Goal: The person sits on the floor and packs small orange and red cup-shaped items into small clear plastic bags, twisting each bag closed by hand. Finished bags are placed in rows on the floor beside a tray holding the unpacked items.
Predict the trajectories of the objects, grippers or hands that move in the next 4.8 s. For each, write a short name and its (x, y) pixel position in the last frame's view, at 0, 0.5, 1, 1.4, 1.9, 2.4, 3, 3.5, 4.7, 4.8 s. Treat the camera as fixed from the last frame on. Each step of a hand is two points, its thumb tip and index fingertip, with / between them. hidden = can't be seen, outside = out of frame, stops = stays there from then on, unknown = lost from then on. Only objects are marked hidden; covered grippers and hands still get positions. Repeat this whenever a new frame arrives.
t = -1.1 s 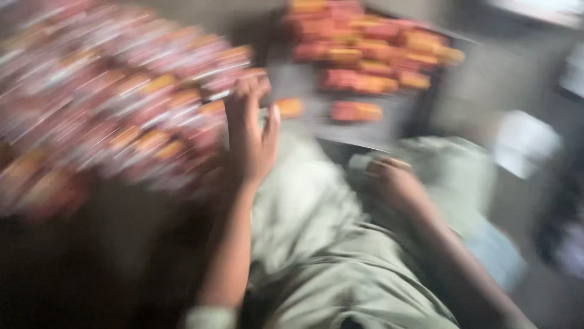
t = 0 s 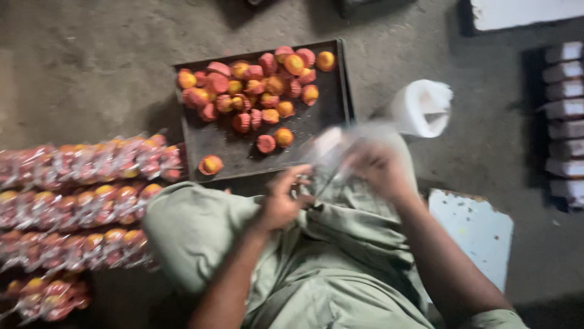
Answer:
clear plastic bag: (330, 157) (220, 141) (254, 154) (297, 154) (288, 166) (277, 166) (299, 170) (284, 169) (224, 115) (239, 116)
orange cupcake in red liner: (211, 165) (211, 165) (211, 165) (211, 165) (211, 165) (211, 165) (211, 165) (211, 165) (245, 153) (258, 155)
orange cupcake in red liner: (284, 137) (284, 137) (284, 137) (284, 137) (284, 137) (284, 137) (284, 137) (284, 137) (283, 125) (281, 136)
left hand: (304, 193)/(302, 174) (198, 159)/(187, 150) (237, 152)/(230, 154) (262, 164)/(265, 157) (252, 162)/(253, 147) (252, 157)/(249, 160) (287, 179)/(289, 167) (282, 173)/(285, 163) (248, 139)/(251, 130) (260, 147)/(269, 136)
right hand: (356, 166)/(358, 167) (280, 200)/(284, 195) (274, 170)/(279, 155) (331, 138)/(330, 137) (322, 149)/(321, 148) (304, 160)/(309, 154) (304, 170)/(296, 160) (289, 189)/(282, 178) (273, 145)/(281, 124) (276, 154)/(283, 132)

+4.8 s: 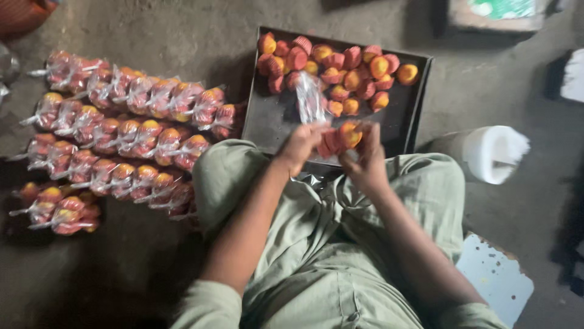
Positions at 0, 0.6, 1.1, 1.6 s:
clear plastic bag: (310, 101) (324, 163) (354, 185) (363, 145)
orange cupcake in red liner: (325, 145) (351, 184) hidden hidden
cupcake in red liner: (336, 140) (366, 170) hidden hidden
orange cupcake in red liner: (350, 134) (384, 162) hidden hidden
left hand: (320, 137)/(330, 130) (308, 156)/(309, 152) (351, 159)/(365, 149) (338, 154)/(355, 139)
right hand: (342, 150)/(359, 132) (352, 189)/(379, 165) (347, 168)/(344, 159) (347, 173)/(343, 169)

